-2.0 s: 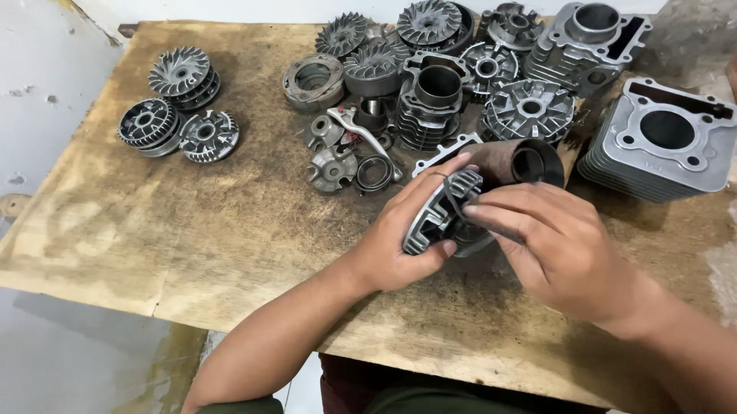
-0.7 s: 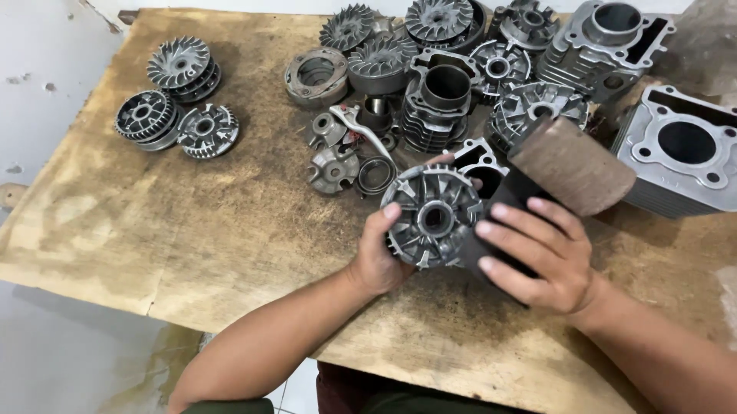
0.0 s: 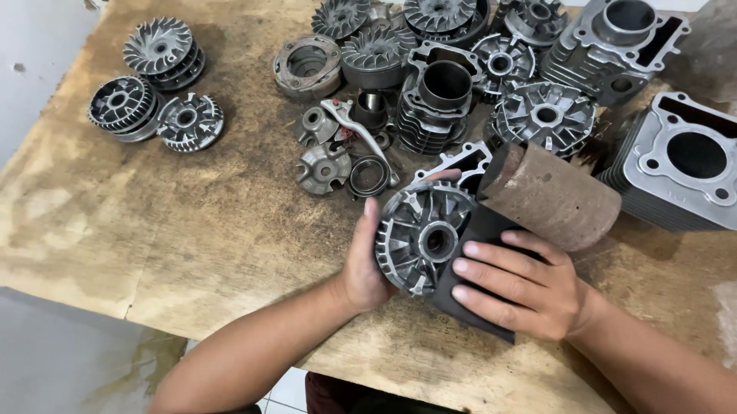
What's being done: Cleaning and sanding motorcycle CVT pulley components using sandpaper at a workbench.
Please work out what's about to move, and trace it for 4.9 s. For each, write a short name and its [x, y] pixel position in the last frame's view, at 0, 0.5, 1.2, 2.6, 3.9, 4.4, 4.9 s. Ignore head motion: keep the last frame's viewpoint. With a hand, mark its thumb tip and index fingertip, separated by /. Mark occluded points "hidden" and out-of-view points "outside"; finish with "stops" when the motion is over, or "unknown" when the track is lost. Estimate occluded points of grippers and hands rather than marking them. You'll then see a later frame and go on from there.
roll of brown and black sandpaper: [525, 221] [506, 238] [523, 235] [529, 206] [590, 237] [592, 230] [583, 228]
left hand: [377, 194]/[457, 170] [373, 196]/[454, 182] [387, 193]/[464, 193] [385, 185]/[448, 206] [404, 207]/[466, 197] [396, 203]/[462, 190] [396, 206]/[463, 189]
right hand: [457, 298]/[455, 291] [455, 313]/[445, 309] [458, 278]/[455, 281] [482, 297]/[443, 270] [465, 302]/[449, 283] [470, 300]/[458, 276] [468, 306]/[455, 279]

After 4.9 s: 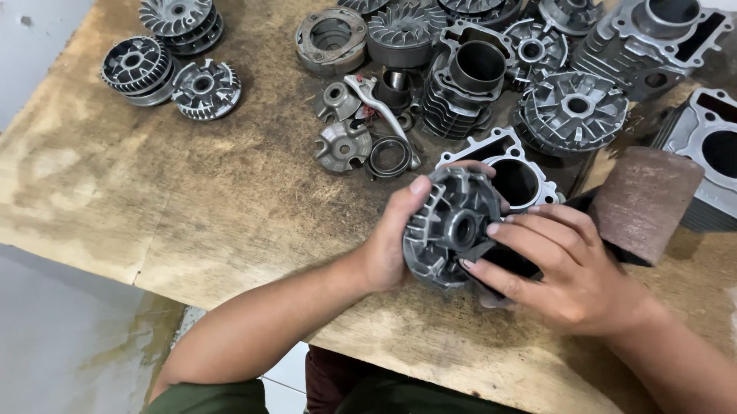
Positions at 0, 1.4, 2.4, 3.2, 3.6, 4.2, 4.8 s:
finned metal CVT pulley: [454, 227] [448, 196] [462, 232] stops
roll of brown and black sandpaper: [610, 216] [611, 210] [539, 255] [623, 248] [617, 251] [626, 239] [598, 236]
left hand: [424, 181]/[490, 169] [406, 166]/[462, 129] [469, 277]/[469, 195] [470, 272]/[470, 200] [466, 272]/[477, 201] [472, 287]/[474, 187] [452, 321]/[477, 182]
right hand: [482, 289]/[472, 262] [558, 236]/[540, 198] [527, 282]/[491, 231] [533, 292]/[498, 236] [512, 303]/[482, 243] [512, 287]/[491, 229] [483, 307]/[459, 262]

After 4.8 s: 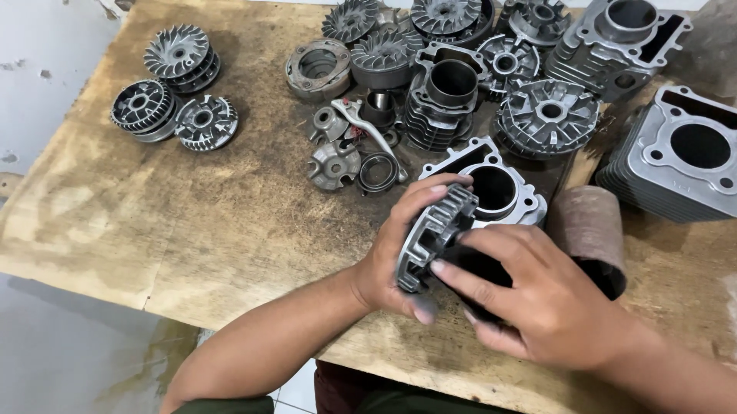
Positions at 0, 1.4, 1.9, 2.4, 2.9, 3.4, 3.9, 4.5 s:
finned metal CVT pulley: [436, 236] [435, 237] [429, 237] [425, 234] [435, 226] [435, 246] [434, 262] [440, 266]
roll of brown and black sandpaper: [572, 236] [580, 248] [499, 258] [499, 261] [635, 204] [621, 195] [586, 200] [547, 210]
left hand: [433, 323]/[447, 192] [433, 306]/[444, 198] [426, 305]/[432, 203] [395, 275]/[417, 182] [384, 173]/[460, 165] [411, 175]/[474, 202] [417, 176]/[483, 209] [435, 187]/[492, 219]
right hand: [473, 311]/[443, 268] [485, 286]/[459, 230] [498, 284]/[462, 243] [498, 290]/[465, 251] [516, 280]/[482, 236] [519, 295]/[475, 266] [508, 317]/[468, 286] [499, 333]/[445, 301]

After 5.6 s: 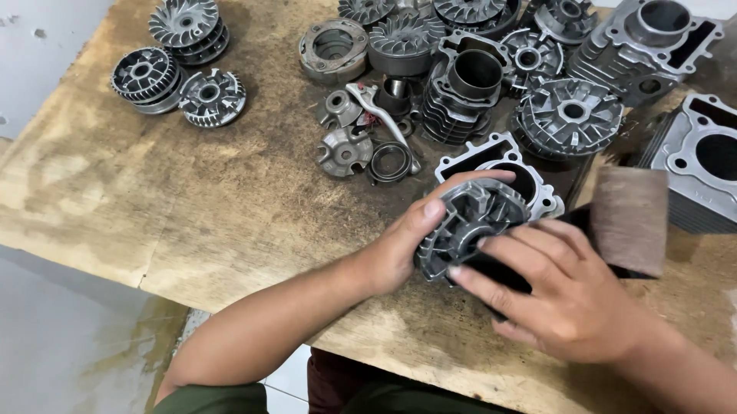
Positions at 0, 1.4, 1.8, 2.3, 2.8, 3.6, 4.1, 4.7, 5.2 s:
finned metal CVT pulley: [471, 230] [477, 231] [476, 232] [473, 232] [472, 234] [475, 242] [470, 244] [470, 246] [468, 239]
roll of brown and black sandpaper: [608, 228] [628, 244] [558, 254] [606, 243] [593, 245] [592, 251] [604, 249] [603, 250] [608, 244]
left hand: [443, 203]/[508, 175] [445, 233]/[497, 165] [465, 262]/[498, 174] [474, 274]/[501, 179] [468, 284]/[506, 184] [470, 312]/[501, 183] [474, 308]/[500, 185] [473, 315]/[502, 186] [458, 306]/[496, 182]
right hand: [487, 313]/[461, 271] [520, 278]/[505, 223] [524, 273]/[525, 224] [484, 288]/[488, 239] [473, 307]/[480, 249] [462, 320]/[473, 258] [469, 301]/[486, 240] [470, 307]/[486, 248] [477, 293]/[491, 227]

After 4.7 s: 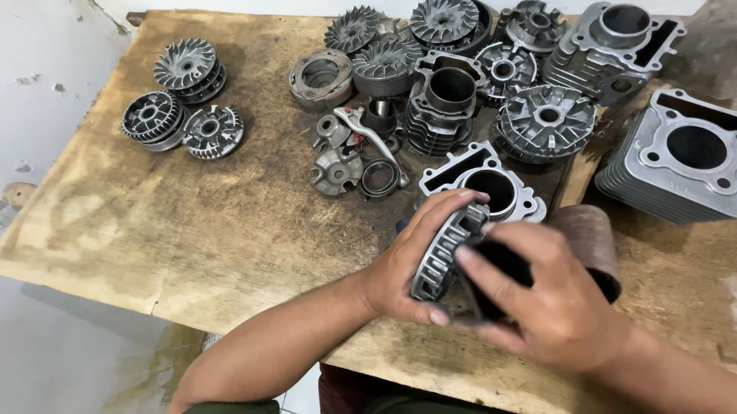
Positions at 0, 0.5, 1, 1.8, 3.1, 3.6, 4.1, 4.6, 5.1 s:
roll of brown and black sandpaper: [576, 248] [581, 242] [581, 240] [593, 237] [608, 218] [588, 249] [508, 273] [502, 275] [507, 285]
left hand: [453, 318]/[473, 195] [435, 309]/[470, 192] [423, 291]/[464, 187] [427, 257]/[459, 175] [423, 258]/[467, 183] [466, 290]/[462, 197] [468, 278]/[455, 205] [484, 278]/[445, 214] [486, 280]/[447, 231]
right hand: [461, 313]/[466, 254] [467, 298]/[470, 234] [458, 299]/[465, 233] [465, 277]/[479, 215] [481, 254]/[479, 215] [482, 302]/[481, 231] [485, 320]/[473, 255] [479, 332]/[466, 248] [493, 343]/[473, 261]

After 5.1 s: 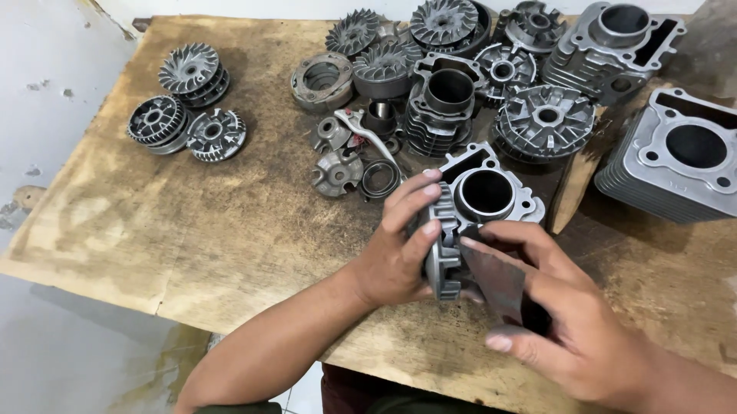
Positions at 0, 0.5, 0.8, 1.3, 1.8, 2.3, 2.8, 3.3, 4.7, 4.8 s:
finned metal CVT pulley: [446, 244] [447, 247] [445, 271] [445, 285] [445, 272] [440, 249] [431, 223] [425, 141] [441, 146] [445, 144]
roll of brown and black sandpaper: [503, 282] [565, 251] [607, 238] [586, 216] [589, 203] [582, 177] [607, 165] [545, 85] [555, 57] [559, 58]
left hand: [484, 278]/[444, 229] [473, 261]/[450, 229] [475, 298]/[442, 270] [466, 331]/[450, 258] [459, 317]/[446, 237] [459, 291]/[444, 205] [444, 256]/[419, 161] [454, 170]/[415, 89] [466, 169]/[440, 96] [467, 168]/[439, 96]
right hand: [489, 339]/[470, 258] [463, 344]/[464, 275] [487, 301]/[488, 240] [479, 289]/[467, 278] [498, 245]/[479, 235] [477, 235]/[465, 223] [526, 204]/[493, 178] [479, 127]/[436, 107] [480, 135]/[448, 102] [500, 120]/[450, 93]

